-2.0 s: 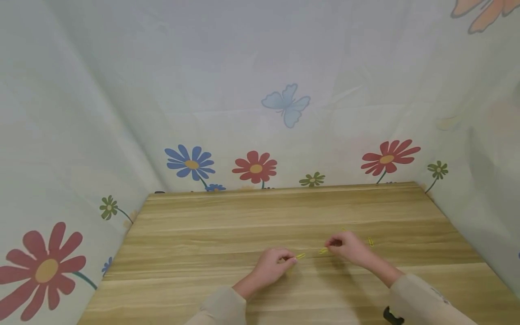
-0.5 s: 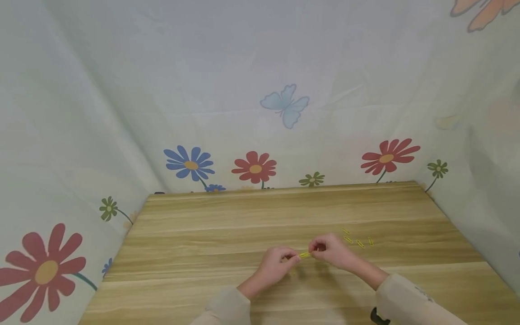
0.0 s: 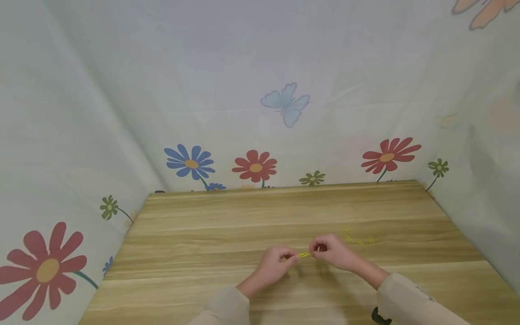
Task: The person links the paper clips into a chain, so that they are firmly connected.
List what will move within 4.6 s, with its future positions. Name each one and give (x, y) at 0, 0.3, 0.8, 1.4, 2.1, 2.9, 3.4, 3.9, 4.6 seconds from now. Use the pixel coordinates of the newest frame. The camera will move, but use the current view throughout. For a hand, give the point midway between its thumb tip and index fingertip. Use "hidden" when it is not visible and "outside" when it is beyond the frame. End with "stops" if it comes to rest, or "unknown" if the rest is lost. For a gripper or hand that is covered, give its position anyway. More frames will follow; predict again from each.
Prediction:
right hand: (306, 252) (308, 250) (306, 248) (303, 247) (307, 250) (351, 240) (368, 257) (371, 267) (371, 272)

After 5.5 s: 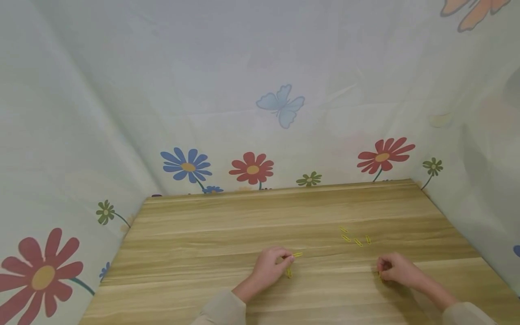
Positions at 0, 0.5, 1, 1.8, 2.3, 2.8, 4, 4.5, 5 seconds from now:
yellow paper clip chain: (292, 263) (292, 263) (295, 260) (302, 259) (301, 257) (299, 257) (297, 263) (300, 261) (301, 267)
yellow paper clip: (379, 274) (366, 260) (341, 251) (313, 249) (308, 249) (307, 248) (307, 249) (306, 251) (308, 257)
left hand: (288, 255) (290, 255) (293, 253) (298, 251) (297, 250) (293, 250) (294, 255) (300, 251) (300, 256)
right hand: (371, 272) (356, 260) (336, 247) (311, 245) (304, 247) (305, 248) (304, 245) (302, 247) (305, 254)

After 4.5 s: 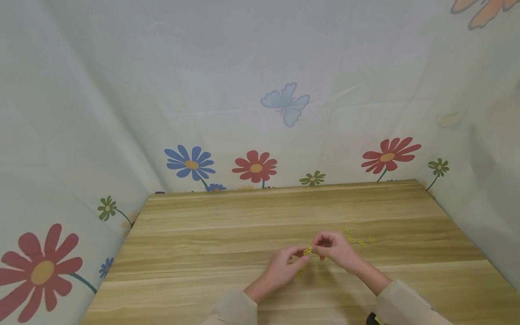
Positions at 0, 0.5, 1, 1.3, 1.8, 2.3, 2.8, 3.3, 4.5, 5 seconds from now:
yellow paper clip chain: (303, 260) (304, 266) stops
yellow paper clip: (348, 232) (348, 232) (348, 232) (348, 232) (348, 232) (347, 225) (343, 229) (343, 229) (332, 228) (321, 239)
right hand: (305, 246) (308, 253) (332, 236) (341, 228) (342, 221) (339, 223) (335, 226) (336, 227) (327, 226) (317, 238)

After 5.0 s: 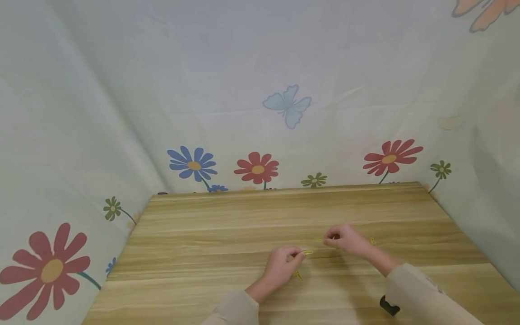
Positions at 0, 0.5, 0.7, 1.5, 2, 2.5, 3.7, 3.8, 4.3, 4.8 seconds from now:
yellow paper clip: (320, 241) (314, 250) (312, 251) (309, 252) (310, 252) (310, 250) (309, 249) (309, 249) (310, 251) hidden
right hand: (317, 239) (310, 249) (309, 251) (305, 254) (309, 252) (309, 248) (306, 246) (306, 246) (306, 249) (315, 237)

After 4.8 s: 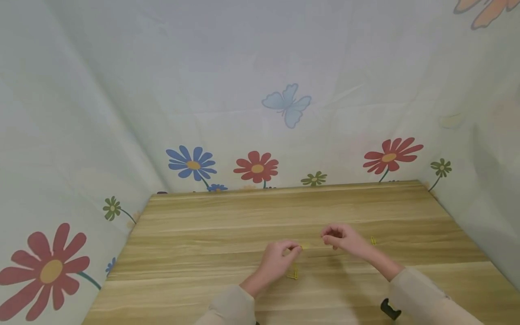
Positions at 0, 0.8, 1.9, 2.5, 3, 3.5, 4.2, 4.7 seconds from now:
yellow paper clip chain: (294, 267) (284, 263) (285, 267) (285, 267) (285, 267) (286, 268) (289, 269) (291, 268)
yellow paper clip: (352, 240) (352, 240) (349, 239) (349, 238) (347, 237) (340, 232) (317, 234) (309, 240)
left hand: (296, 246) (279, 240) (280, 244) (282, 244) (282, 245) (284, 245) (290, 246) (293, 248)
right hand: (315, 236) (341, 225) (340, 233) (342, 236) (341, 235) (333, 229) (315, 232) (306, 237)

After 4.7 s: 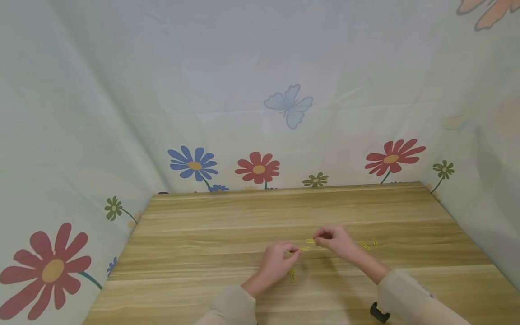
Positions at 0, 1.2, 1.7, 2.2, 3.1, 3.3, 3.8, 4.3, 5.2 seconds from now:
yellow paper clip chain: (292, 269) (293, 270) (293, 270) (292, 269) (302, 259) (304, 260) (304, 263) (299, 267) (298, 268)
yellow paper clip: (310, 241) (305, 247) (307, 248) (310, 248) (307, 251) (309, 253) (311, 255) hidden hidden
left hand: (294, 249) (293, 253) (289, 252) (290, 252) (302, 252) (302, 253) (302, 257) (299, 256) (296, 255)
right hand: (308, 238) (302, 245) (305, 246) (306, 245) (304, 248) (304, 249) (308, 250) (331, 234) (360, 232)

